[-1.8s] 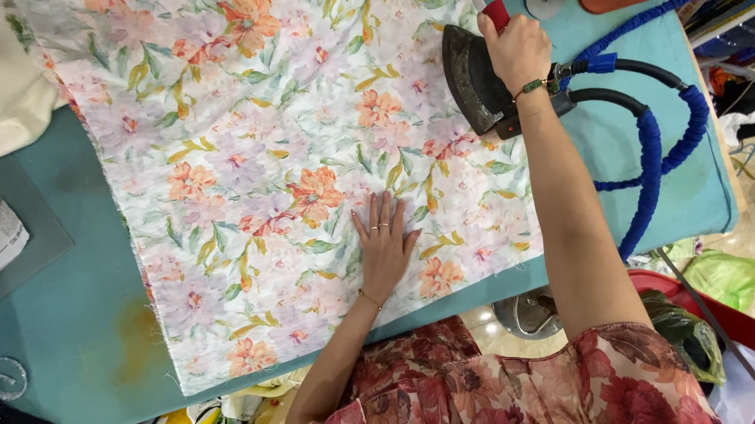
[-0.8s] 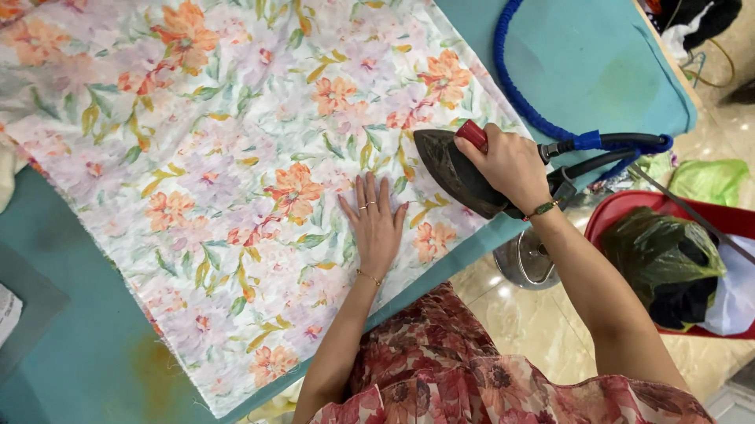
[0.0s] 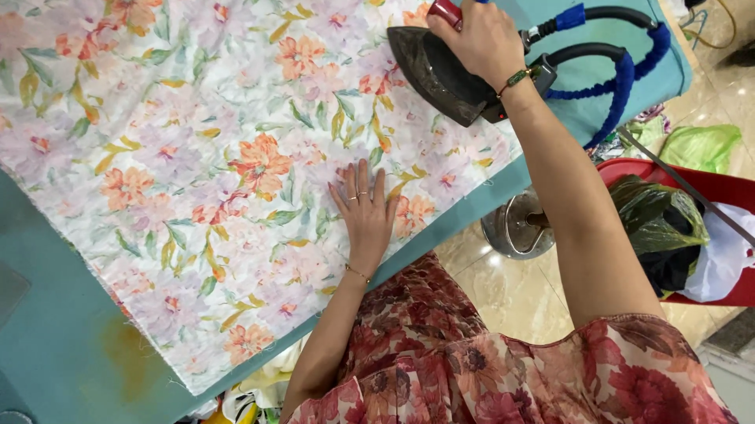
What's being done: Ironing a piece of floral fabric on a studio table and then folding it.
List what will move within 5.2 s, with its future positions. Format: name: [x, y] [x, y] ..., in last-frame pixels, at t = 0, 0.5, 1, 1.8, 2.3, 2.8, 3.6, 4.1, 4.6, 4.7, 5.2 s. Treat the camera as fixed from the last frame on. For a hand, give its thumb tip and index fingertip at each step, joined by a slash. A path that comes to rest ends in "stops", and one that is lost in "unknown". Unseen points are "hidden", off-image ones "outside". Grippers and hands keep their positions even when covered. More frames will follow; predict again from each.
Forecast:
black steam iron with red handle: [451, 68] [480, 126] [454, 152] [388, 13] [375, 18] [429, 98] [415, 130] [337, 188] [264, 248] [254, 254] [226, 253]
left hand: [397, 197]/[381, 172] [436, 220]/[424, 193] [444, 226]/[435, 199] [420, 210]/[408, 190] [432, 210]/[422, 190] [441, 213]/[433, 190] [337, 249]/[308, 231] [274, 276]/[241, 268] [234, 300]/[208, 300] [230, 304]/[206, 304] [225, 305]/[203, 307]
right hand: [433, 18]/[463, 19] [458, 107]/[489, 100] [430, 149]/[461, 127] outside outside [406, 108]/[420, 76] [404, 148]/[415, 113] [318, 207]/[332, 172] [234, 267]/[255, 231] [221, 273]/[244, 237] [182, 268]/[209, 236]

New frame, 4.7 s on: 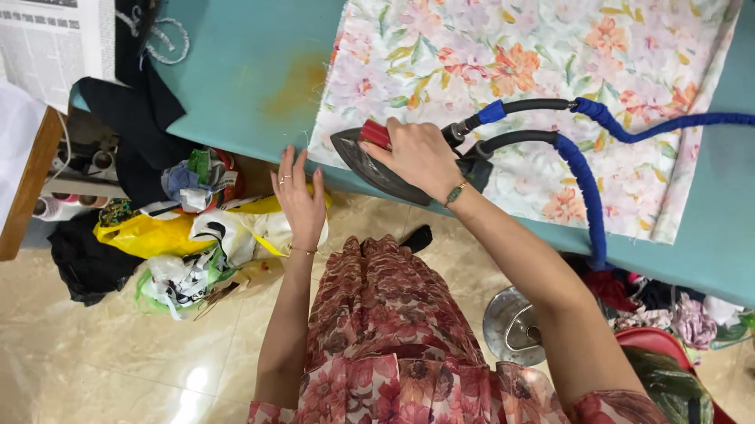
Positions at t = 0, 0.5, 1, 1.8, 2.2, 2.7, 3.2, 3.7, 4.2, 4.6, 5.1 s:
black steam iron with red handle: [395, 161] [377, 138] [382, 137] [374, 58] [370, 31] outside outside [361, 19] [437, 61] [521, 98] [575, 144]
left hand: [318, 171]/[304, 152] [313, 168]/[299, 152] [308, 136]/[298, 121] [303, 112]/[292, 98] [293, 105]/[285, 94] [286, 100]/[277, 89] [286, 104]/[275, 94] [294, 107]/[283, 99] [313, 117]/[302, 106] [319, 122]/[310, 113] [322, 129]/[315, 121]
right hand: [364, 148]/[400, 142] [342, 113]/[378, 113] [348, 116]/[384, 117] [350, 4]/[382, 23] outside outside outside outside [428, 2]/[451, 26] [530, 38]/[547, 64] [596, 93]/[608, 122]

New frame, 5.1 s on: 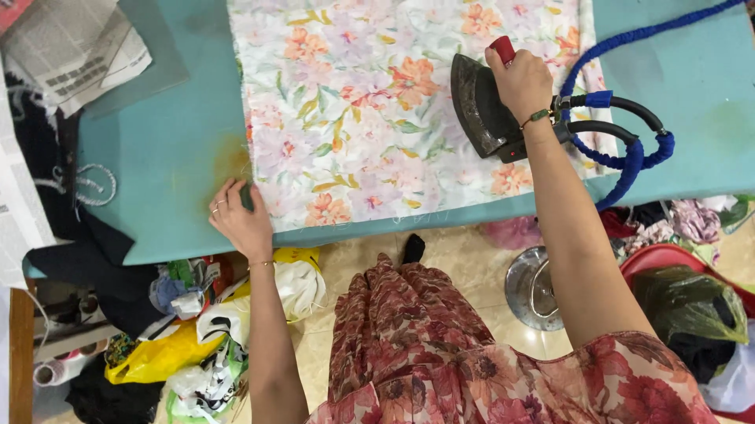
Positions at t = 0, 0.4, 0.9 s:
black steam iron with red handle: [493, 104] [504, 150] [519, 133]
left hand: [254, 188]/[243, 183] [287, 183]/[267, 171] [437, 177]/[417, 146]
right hand: [488, 51]/[513, 71] [497, 112]/[528, 120] [506, 104]/[538, 107]

